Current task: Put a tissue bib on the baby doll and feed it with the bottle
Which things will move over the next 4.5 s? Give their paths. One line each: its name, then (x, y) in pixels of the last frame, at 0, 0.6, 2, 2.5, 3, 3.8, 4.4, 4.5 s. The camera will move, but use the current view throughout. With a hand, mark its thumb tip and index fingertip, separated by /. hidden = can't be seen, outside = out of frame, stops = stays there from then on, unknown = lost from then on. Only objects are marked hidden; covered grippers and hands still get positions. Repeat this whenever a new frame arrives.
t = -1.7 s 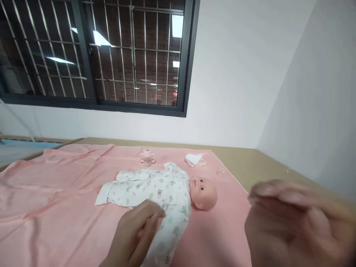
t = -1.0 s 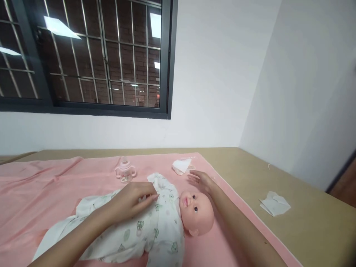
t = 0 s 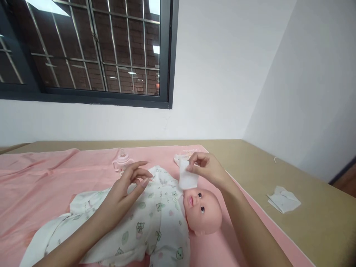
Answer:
white tissue: (189, 175) (169, 221) (178, 213) (181, 213) (184, 210) (184, 205) (186, 198) (186, 198)
left hand: (146, 177)/(148, 167) (172, 228)/(169, 209) (179, 205)/(166, 208) (179, 206)/(169, 196) (184, 201)/(177, 204) (181, 194)/(175, 198) (182, 189)/(183, 197) (183, 189)/(183, 196)
right hand: (183, 168)/(192, 168) (170, 208)/(175, 189) (207, 176)/(205, 179) (203, 185)/(202, 188) (202, 187)/(202, 190) (202, 189)/(203, 190) (200, 183)/(202, 190) (200, 183)/(202, 190)

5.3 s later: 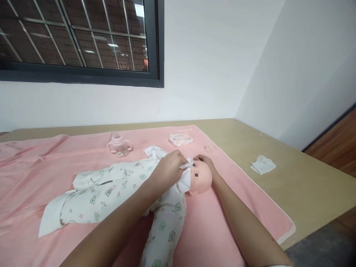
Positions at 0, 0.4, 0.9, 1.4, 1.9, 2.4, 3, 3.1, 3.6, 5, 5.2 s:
white tissue: (185, 177) (185, 174) (183, 175) (182, 175) (182, 176) (181, 172) (182, 170) (182, 170) (182, 169) hidden (172, 152)
right hand: (195, 160)/(196, 163) (196, 160)/(197, 163) (196, 162)/(197, 163) (197, 163)/(195, 163) (197, 165)/(195, 163) (197, 164)/(195, 163) (198, 165)/(196, 163) (197, 165)/(196, 163) (198, 165)/(195, 163) (196, 161)/(196, 162) (200, 150)/(198, 152)

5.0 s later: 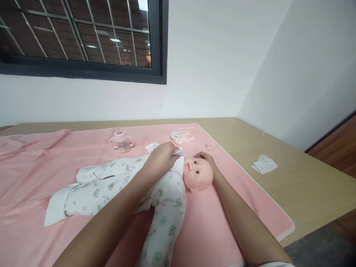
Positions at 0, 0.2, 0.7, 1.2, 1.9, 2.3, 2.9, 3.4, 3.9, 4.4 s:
white tissue: hidden (174, 149) (161, 142) (180, 141) (179, 130) (182, 134) stops
baby bottle with pink handles: (121, 141) (121, 141) (121, 141) (121, 141) (121, 141) (121, 141) (121, 141) (122, 140) (122, 137) (140, 130)
clear bottle cap: (210, 146) (210, 146) (210, 146) (210, 146) (210, 146) (210, 146) (210, 146) (210, 146) (210, 146) (216, 131)
right hand: (198, 158)/(197, 159) (202, 148)/(200, 150) (156, 147)/(155, 131) (184, 137)/(189, 133) (185, 131)/(182, 126) (189, 133)/(188, 127) (206, 148)/(216, 140) (209, 148)/(216, 141) (209, 149)/(216, 141) (213, 131)/(219, 128)

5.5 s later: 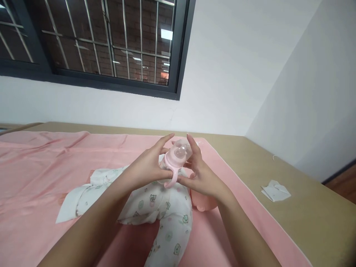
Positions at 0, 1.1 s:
baby bottle with pink handles: (173, 162) (228, 155)
clear bottle cap: (182, 150) (216, 160)
left hand: (174, 172)/(172, 133) outside
right hand: (174, 178)/(185, 131) (220, 152)/(239, 146)

